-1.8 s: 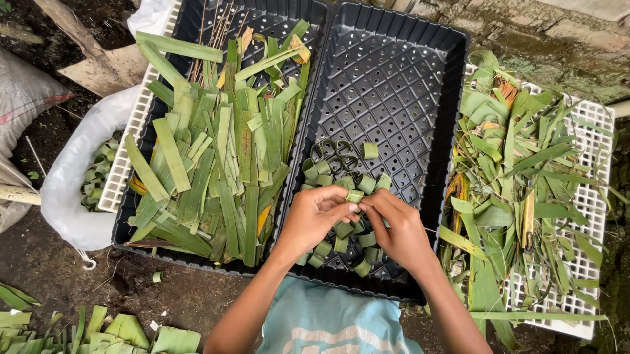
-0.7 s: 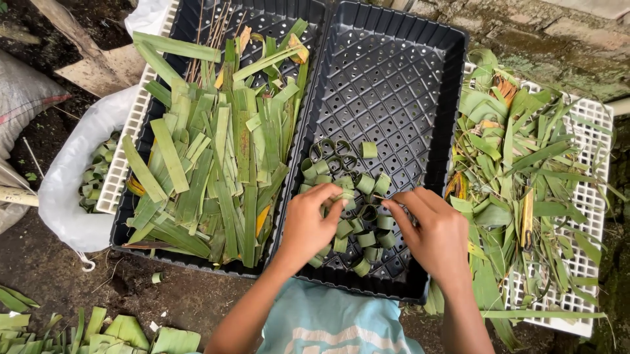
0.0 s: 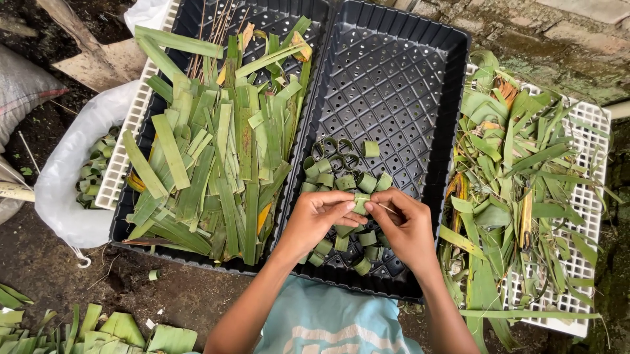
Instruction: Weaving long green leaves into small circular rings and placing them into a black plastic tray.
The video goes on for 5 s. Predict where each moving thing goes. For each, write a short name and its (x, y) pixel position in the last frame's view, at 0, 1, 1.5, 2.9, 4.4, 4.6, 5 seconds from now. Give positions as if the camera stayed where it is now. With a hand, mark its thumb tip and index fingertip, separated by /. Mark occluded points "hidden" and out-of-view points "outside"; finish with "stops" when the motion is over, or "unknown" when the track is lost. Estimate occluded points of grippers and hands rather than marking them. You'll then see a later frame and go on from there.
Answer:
green leaf ring: (361, 204) (365, 183) (358, 190) (358, 190) hidden hidden hidden
yellow-edged green leaf strip: (266, 204) (266, 204) hidden (256, 210) (357, 196) (355, 197) (348, 193)
left hand: (351, 207)/(359, 199) (360, 191)/(366, 182) (298, 186)/(301, 188) (237, 181)/(235, 184) (351, 193)/(358, 194) (347, 191)/(353, 187) (338, 187)/(343, 175)
right hand: (369, 204)/(368, 203) (410, 198)/(414, 195) (394, 195)/(405, 190) (250, 184)/(243, 160) (377, 188)/(361, 164) (362, 189)/(357, 171) (344, 216)/(338, 190)

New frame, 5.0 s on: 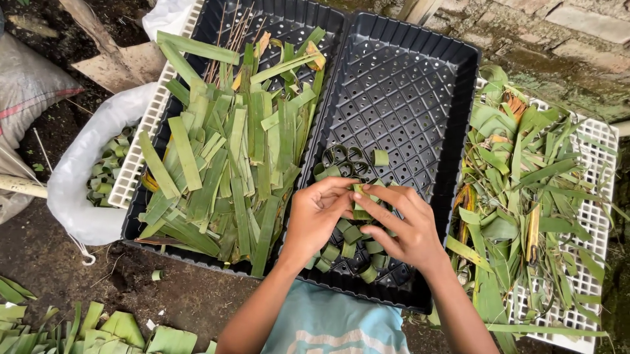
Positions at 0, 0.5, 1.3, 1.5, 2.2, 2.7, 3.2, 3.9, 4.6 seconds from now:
yellow-edged green leaf strip: (362, 202) (374, 193) (370, 184) (375, 185) (380, 193) (374, 191) (375, 190) (378, 205) (375, 207)
left hand: (353, 195)/(359, 183) (361, 198)/(371, 186) (369, 194)/(371, 189) (372, 194)/(374, 188) (379, 198)/(382, 195) (373, 196)/(374, 191) (372, 202)/(374, 189) (370, 208)/(375, 207) (362, 214)/(378, 206)
right hand: (359, 223)/(355, 198) (375, 197)/(375, 202) (411, 206)/(417, 202) (413, 202)/(413, 203) (396, 206)/(386, 209) (391, 205)/(379, 207) (389, 212)/(384, 201) (395, 217)/(391, 212) (390, 211)/(380, 219)

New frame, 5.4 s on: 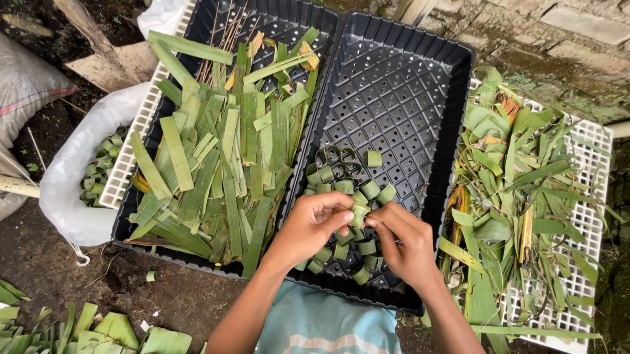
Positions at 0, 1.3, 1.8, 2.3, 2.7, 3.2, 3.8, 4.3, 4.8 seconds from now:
yellow-edged green leaf strip: (359, 212) (351, 209) (353, 208) (353, 207) (356, 205) (356, 207) (366, 216) (367, 209) (367, 202)
thin wooden stick: (396, 234) (392, 221) (389, 221) (387, 224) (387, 221) (382, 219) (382, 220) (369, 216) (392, 210)
left hand: (349, 217)/(362, 214) (341, 205)/(351, 204) (349, 217)/(356, 209) (348, 213)/(354, 209) (354, 216)/(359, 213) (358, 216)/(360, 214) (360, 219)/(367, 221) (349, 205)/(355, 210) (355, 203)/(365, 197)
right hand: (371, 214)/(363, 224) (372, 207)/(364, 212) (366, 208)/(353, 213) (361, 212)/(359, 222) (366, 209)/(358, 220) (362, 218)/(377, 231) (392, 215)/(390, 227) (374, 226)/(381, 233) (398, 210)/(388, 214)

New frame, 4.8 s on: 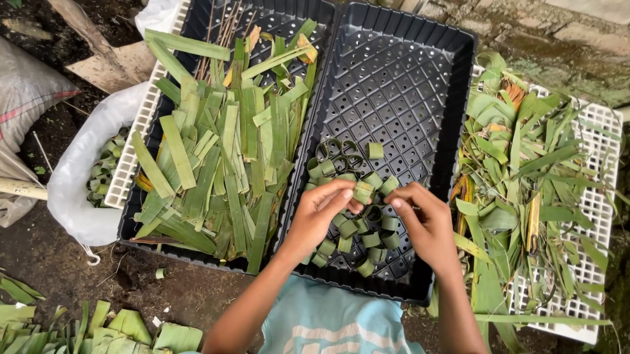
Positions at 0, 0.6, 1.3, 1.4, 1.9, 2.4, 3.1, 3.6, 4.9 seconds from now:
yellow-edged green leaf strip: (363, 193) (375, 204) (353, 192) (355, 189) hidden hidden hidden hidden hidden
green leaf strip: hidden (243, 130) (243, 130) (243, 130) (243, 130) (243, 130) (243, 130) (249, 148) (361, 200)
thin wooden stick: (389, 200) (396, 201) (405, 195) (396, 200) hidden hidden hidden hidden hidden
left hand: (350, 194)/(361, 188) (364, 209)/(372, 206) (346, 195)/(354, 193) (342, 191)/(353, 187) (337, 191)/(354, 182) (275, 191)/(292, 163) (244, 163)/(240, 146) (235, 150)/(240, 148) (359, 209)/(364, 199)
right hand: (394, 199)/(385, 203) (381, 206)/(381, 210) (392, 201)/(391, 202) (390, 198)/(386, 193) (418, 199)/(417, 197) (394, 184)/(398, 178) (251, 163)/(241, 144) (257, 152)/(241, 143) (376, 176)/(370, 180)

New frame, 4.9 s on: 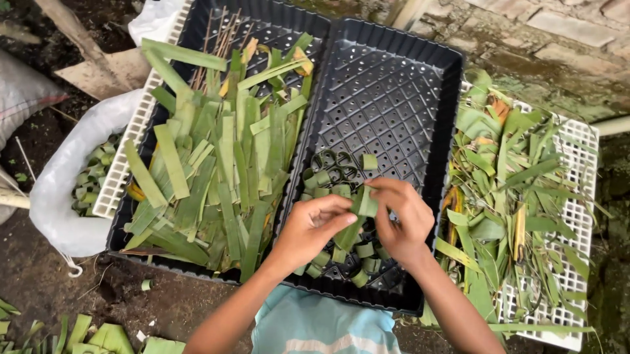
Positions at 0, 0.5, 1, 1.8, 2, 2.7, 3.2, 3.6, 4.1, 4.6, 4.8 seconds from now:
green leaf strip: (358, 211) (386, 209) (374, 202) (370, 190) (378, 188) (376, 189) (370, 189) (354, 187) (345, 185) (346, 190) (352, 194)
left hand: (356, 220)/(361, 210) (377, 211)/(385, 210) (365, 200)/(376, 188) (358, 187)/(366, 171) (371, 197)/(379, 188) (375, 196)/(381, 192) (368, 197)/(375, 193) (351, 193)/(355, 190) (340, 188)/(343, 184) (341, 193)/(343, 190) (348, 195)/(351, 191)
right hand: (374, 189)/(368, 192) (418, 200)/(404, 181) (374, 214)/(373, 200) (376, 195)/(375, 200) (381, 195)/(382, 200) (416, 202)/(418, 199) (403, 209)/(404, 209) (425, 218)/(424, 219) (375, 206)/(365, 212) (362, 201)/(351, 204) (367, 204)/(355, 206)

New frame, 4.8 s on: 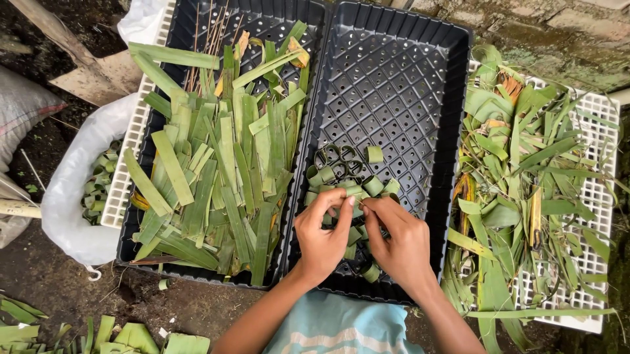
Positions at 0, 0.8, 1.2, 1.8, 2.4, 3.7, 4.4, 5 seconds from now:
green leaf strip: (353, 194) (373, 209) (383, 218) (368, 220) (359, 210) (352, 208) (360, 213) (366, 216)
thin wooden stick: (382, 213) (404, 228) (415, 235) (396, 233) (383, 223) (376, 224) (386, 225) hidden
left hand: (349, 197)/(352, 193) (383, 228)/(384, 223) (369, 222)/(382, 219) (356, 218)/(369, 220) (345, 214)/(356, 207) (347, 213)/(351, 214) (370, 218)/(373, 219) (364, 221)/(367, 217)
right hand: (369, 204)/(357, 207) (388, 230)/(390, 230) (406, 227)/(395, 235) (392, 221)/(385, 237) (370, 215)/(365, 228) (357, 217)/(366, 232) (392, 225)/(395, 228) (436, 215)/(423, 222)

